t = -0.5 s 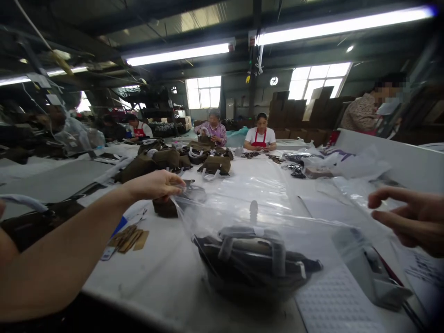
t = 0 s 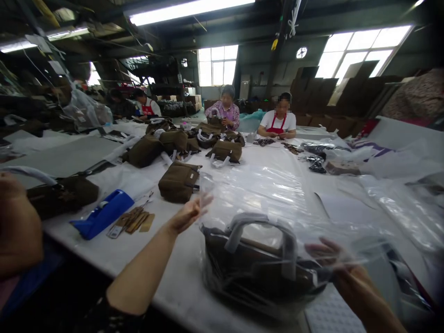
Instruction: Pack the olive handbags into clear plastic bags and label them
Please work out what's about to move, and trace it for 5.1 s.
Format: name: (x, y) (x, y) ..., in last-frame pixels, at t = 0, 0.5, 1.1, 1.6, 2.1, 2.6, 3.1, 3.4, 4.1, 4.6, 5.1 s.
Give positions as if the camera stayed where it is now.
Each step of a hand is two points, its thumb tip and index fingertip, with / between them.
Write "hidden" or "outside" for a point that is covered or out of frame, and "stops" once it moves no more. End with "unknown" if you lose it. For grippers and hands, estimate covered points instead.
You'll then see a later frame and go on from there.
olive handbag: (260, 270) (258, 260) (254, 265) (254, 258) (262, 209) (244, 235) (242, 228) stops
clear plastic bag: (264, 248) (256, 242) (252, 247) (258, 242) (265, 203) (241, 249) (235, 241) stops
small white label sticker: hidden hidden hidden hidden hidden hidden hidden hidden hidden (310, 255) (310, 233)
left hand: (197, 209)/(205, 199) (193, 210)/(199, 206) (187, 215)/(192, 210) (186, 206)/(187, 206) (197, 171)/(199, 176) (211, 231)/(208, 225) (322, 277)/(316, 279) (314, 270)/(306, 271) (312, 251)/(308, 257) (305, 246)/(304, 253) (318, 278)/(317, 268)
right hand: (343, 263)/(324, 246) (309, 249)/(311, 219) (267, 236)/(274, 235) (383, 228)/(356, 202) (339, 191)/(335, 201) (286, 285)/(274, 279) outside/(351, 320) outside/(354, 318) (322, 263)/(320, 257) (311, 256)/(314, 260) (311, 233)/(310, 239)

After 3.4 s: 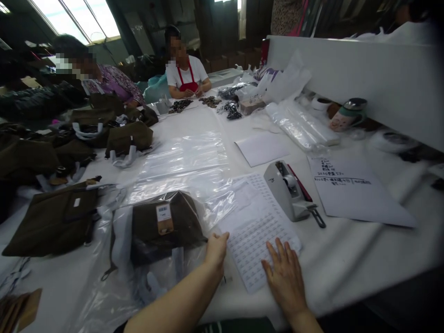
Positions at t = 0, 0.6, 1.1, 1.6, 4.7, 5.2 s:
olive handbag: (158, 231) (158, 231) (158, 231) (158, 231) outside (58, 308)
clear plastic bag: (153, 252) (153, 252) (153, 252) (153, 252) (42, 327) (36, 286)
small white label sticker: hidden hidden (227, 217) (205, 208) hidden hidden
left hand: (231, 231)/(226, 235) (228, 213)/(227, 219) (225, 208)/(225, 216) (208, 264)/(209, 250) outside outside
right hand: (265, 260)/(268, 244) (236, 219)/(233, 215) (228, 217)/(231, 220) (202, 210)/(210, 213) unknown

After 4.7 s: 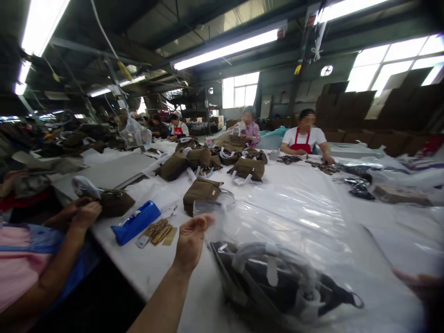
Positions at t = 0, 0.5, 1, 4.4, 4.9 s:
olive handbag: (277, 287) (262, 259) (274, 250) (291, 284) (291, 285)
clear plastic bag: (284, 268) (268, 239) (280, 280) (286, 303) (289, 314)
left hand: (204, 219)/(208, 218) (214, 190)/(218, 199) (226, 263)/(229, 277) (264, 308)/(275, 292) (265, 307)/(264, 283)

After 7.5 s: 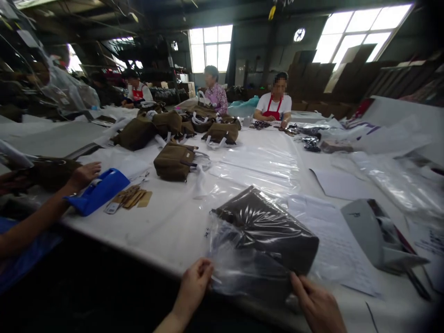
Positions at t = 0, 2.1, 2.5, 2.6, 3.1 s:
olive handbag: (265, 236) (263, 224) (266, 240) (261, 242) (258, 243)
clear plastic bag: (258, 248) (259, 226) (262, 252) (260, 255) (255, 252)
left hand: (212, 268)/(213, 272) (236, 255)/(238, 236) (239, 258)/(242, 236) (239, 259)/(241, 236) (237, 257)/(246, 242)

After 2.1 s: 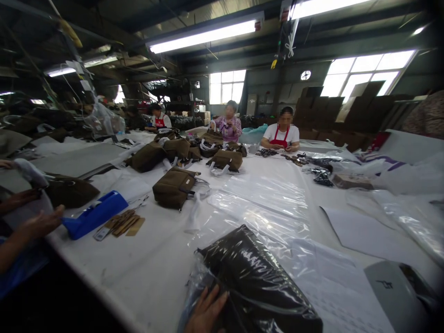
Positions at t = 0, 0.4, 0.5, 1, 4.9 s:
olive handbag: (257, 282) (256, 312) (249, 314) (246, 314) hidden
clear plastic bag: (251, 285) (249, 332) outside (240, 330) hidden
left hand: (219, 325)/(223, 297) outside/(226, 299) outside/(225, 300) (218, 332)/(230, 310) (213, 191)/(211, 189)

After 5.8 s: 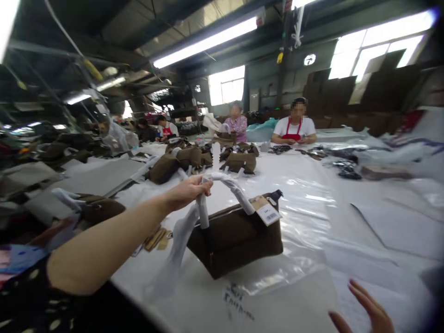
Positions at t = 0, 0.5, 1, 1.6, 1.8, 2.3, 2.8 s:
olive handbag: (236, 236) (317, 326) outside outside outside outside (294, 307)
left hand: (214, 184)/(211, 191) outside unknown

